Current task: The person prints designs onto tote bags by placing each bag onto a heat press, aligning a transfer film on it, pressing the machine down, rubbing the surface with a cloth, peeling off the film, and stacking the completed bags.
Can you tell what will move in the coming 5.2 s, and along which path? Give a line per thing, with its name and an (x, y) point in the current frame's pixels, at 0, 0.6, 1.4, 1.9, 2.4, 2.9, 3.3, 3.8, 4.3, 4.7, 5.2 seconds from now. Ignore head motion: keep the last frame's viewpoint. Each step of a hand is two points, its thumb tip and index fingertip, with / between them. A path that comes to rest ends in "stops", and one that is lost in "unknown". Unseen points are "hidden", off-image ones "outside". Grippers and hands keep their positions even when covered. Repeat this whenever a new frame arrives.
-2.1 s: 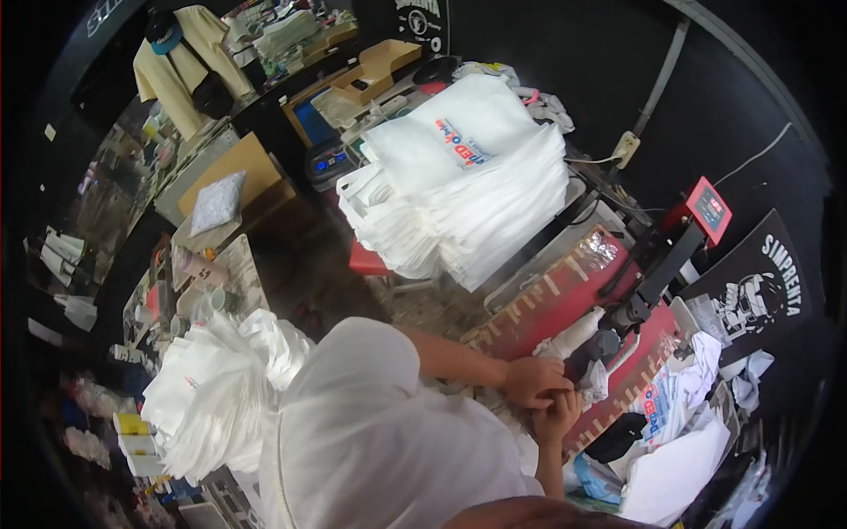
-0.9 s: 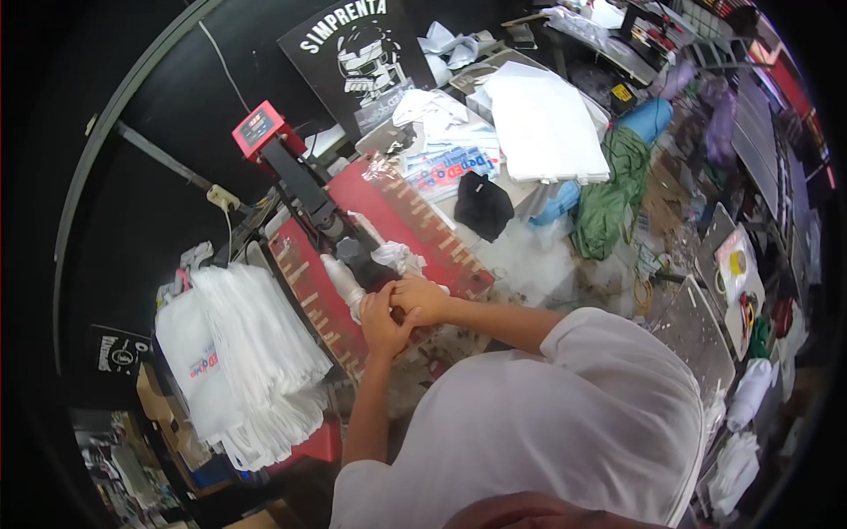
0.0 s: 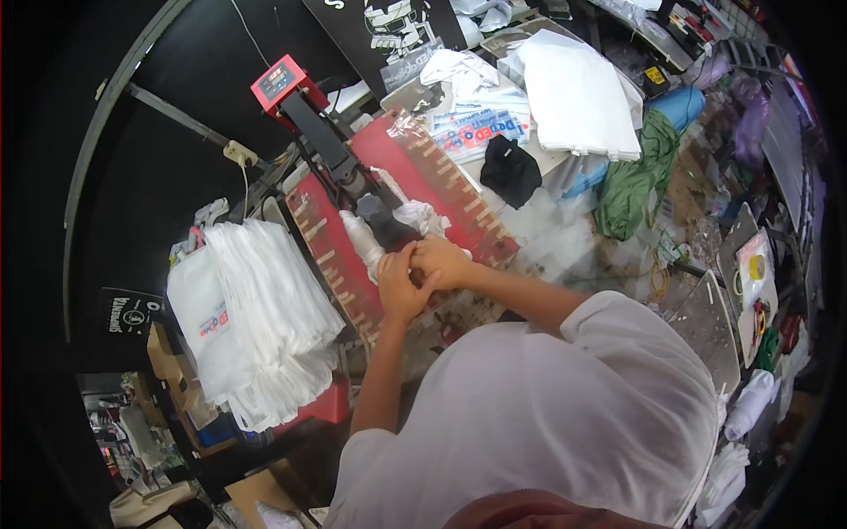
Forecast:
left hand: (441, 272)/(414, 244) (439, 272)/(414, 245) (425, 259)/(402, 234) (393, 208)/(370, 190) (393, 210)/(368, 191) (379, 202)/(359, 194) (361, 198)/(366, 204) (318, 213)/(331, 215) (452, 373)/(467, 360) (476, 343)/(480, 339) (482, 331)/(483, 321)
right hand: (418, 278)/(413, 270) (418, 279)/(411, 270) (418, 281)/(418, 271) (417, 289)/(425, 283) (418, 288)/(424, 281) (418, 290)/(426, 284) (413, 300)/(424, 286) (402, 306)/(422, 298) (549, 196)/(547, 214) (505, 290)/(509, 284) (485, 323)/(483, 317)

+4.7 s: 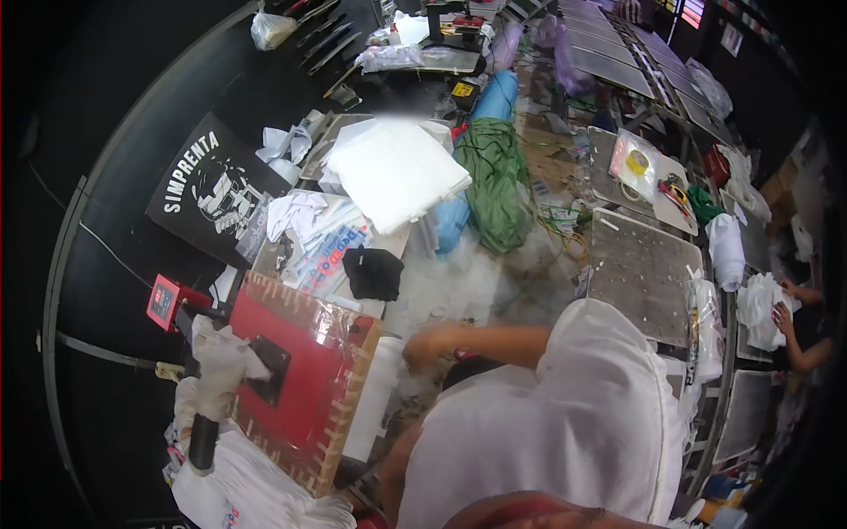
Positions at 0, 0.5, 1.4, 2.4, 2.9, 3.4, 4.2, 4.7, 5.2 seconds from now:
white tote bag: (375, 397) (375, 397) (375, 397) (375, 397) (375, 397) (375, 397) (321, 393) (315, 397) (302, 447)
translucent transfer film: hidden hidden (313, 394) (309, 380) (309, 373) (413, 295) hidden hidden hidden
left hand: (421, 425)/(427, 419) (420, 413)/(419, 404) (361, 430)/(339, 425) (367, 429)/(339, 424) (366, 429)/(339, 423) (348, 439)/(327, 449) (338, 462)/(336, 467) (326, 460)/(326, 469) (291, 503)/(287, 501)
right hand: (415, 372)/(417, 364) (420, 406)/(417, 401) (346, 420)/(341, 415) (313, 419)/(306, 414) (309, 364)/(312, 356) (439, 281)/(442, 275) (366, 354)/(366, 343) (362, 352)/(368, 342) (354, 410)/(358, 404)

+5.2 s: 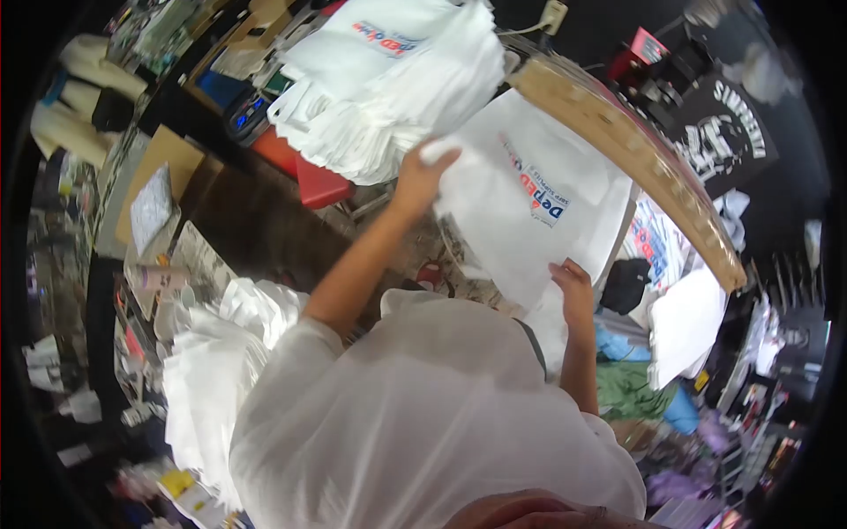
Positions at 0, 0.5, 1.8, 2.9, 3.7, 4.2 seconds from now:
white tote bag: (527, 193) outside (378, 33) (437, 50) stops
white tote bag: (606, 231) (606, 231) (606, 231) (579, 228) (631, 267) (652, 223)
translucent transfer film: hidden hidden hidden hidden (674, 267) (646, 239)
left hand: (457, 153)/(449, 142) outside (379, 57)/(384, 47) (488, 199)/(481, 196) (593, 209)/(584, 173) (610, 213)/(610, 178)
right hand: (552, 267)/(556, 273) (446, 58)/(445, 61) (542, 195)/(550, 199) (593, 272)/(603, 276) (601, 274)/(607, 279) (655, 270)/(667, 261)

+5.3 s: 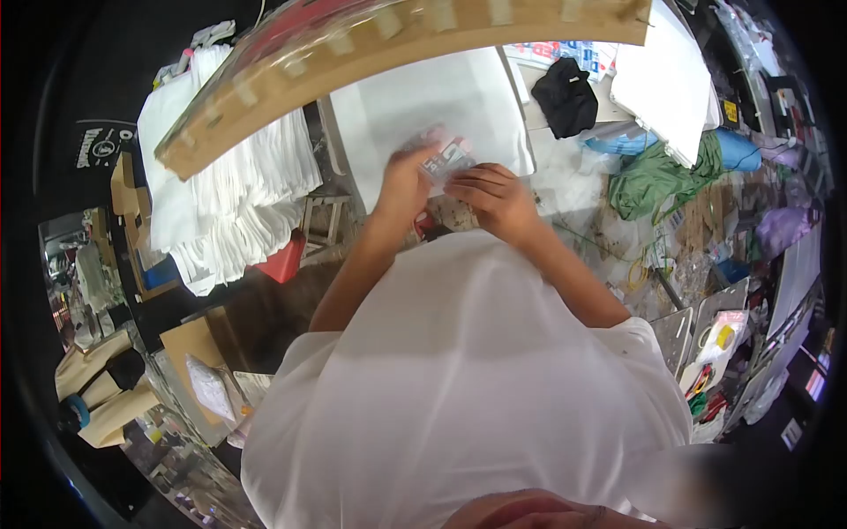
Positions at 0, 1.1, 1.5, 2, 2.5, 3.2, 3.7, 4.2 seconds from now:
translucent transfer film: (443, 159) (391, 182) (468, 177) (564, 203) (590, 206) (639, 216) stops
left hand: (435, 145)/(447, 132) (344, 181)/(354, 141) (381, 169)/(388, 123) (414, 190)/(444, 141) (483, 194)/(508, 150) (614, 236)/(623, 196) (612, 240)/(624, 205) (602, 228)/(612, 187)
right hand: (471, 195)/(460, 190) (507, 164)/(507, 121) (566, 180)/(562, 141) (628, 216)/(638, 176) (654, 221)/(660, 191) (652, 271)/(674, 220) (658, 270)/(671, 223) (669, 260)/(672, 228)

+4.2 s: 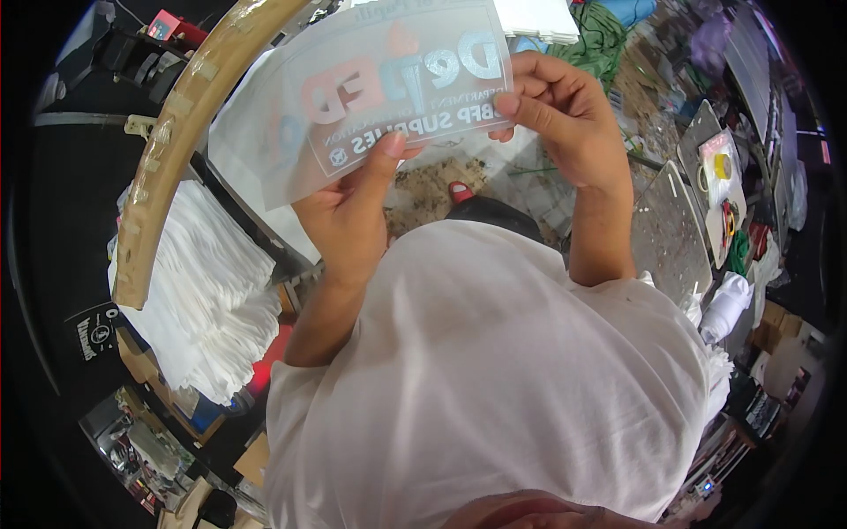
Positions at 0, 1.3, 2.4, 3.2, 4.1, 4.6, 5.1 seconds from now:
translucent transfer film: (384, 95) (388, 105) (417, 159) (269, 130) (282, 147) (290, 142) (291, 145)
left hand: (391, 136)/(370, 98) (363, 172)/(373, 118) (422, 176)/(405, 140) (347, 198)/(325, 181) (349, 181)/(321, 159) (330, 169)/(299, 154) (329, 170)/(299, 156)
right hand: (506, 106)/(485, 78) (519, 79)/(504, 72) (441, 139)/(432, 136) (303, 98)/(301, 97) (323, 100)/(303, 82) (321, 93)/(319, 86) unknown

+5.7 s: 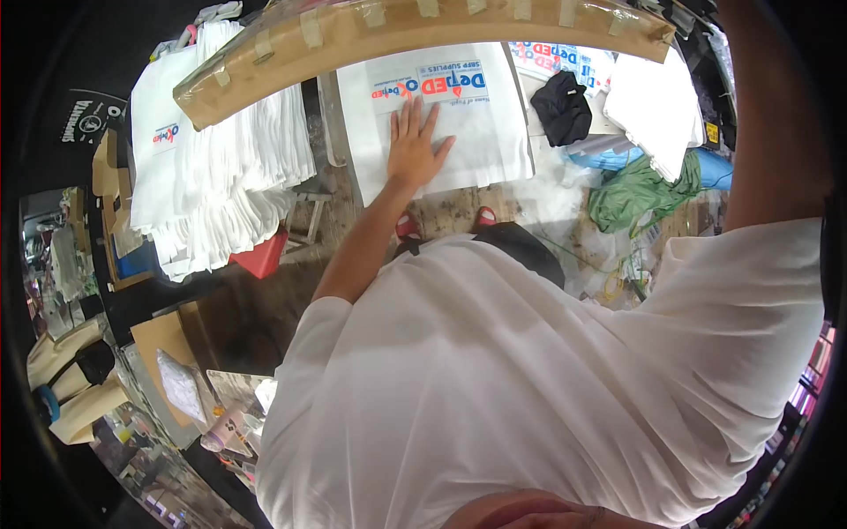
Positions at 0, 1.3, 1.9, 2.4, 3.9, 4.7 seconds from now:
red heat press lid with handle: (417, 24) hidden (426, 85) stops

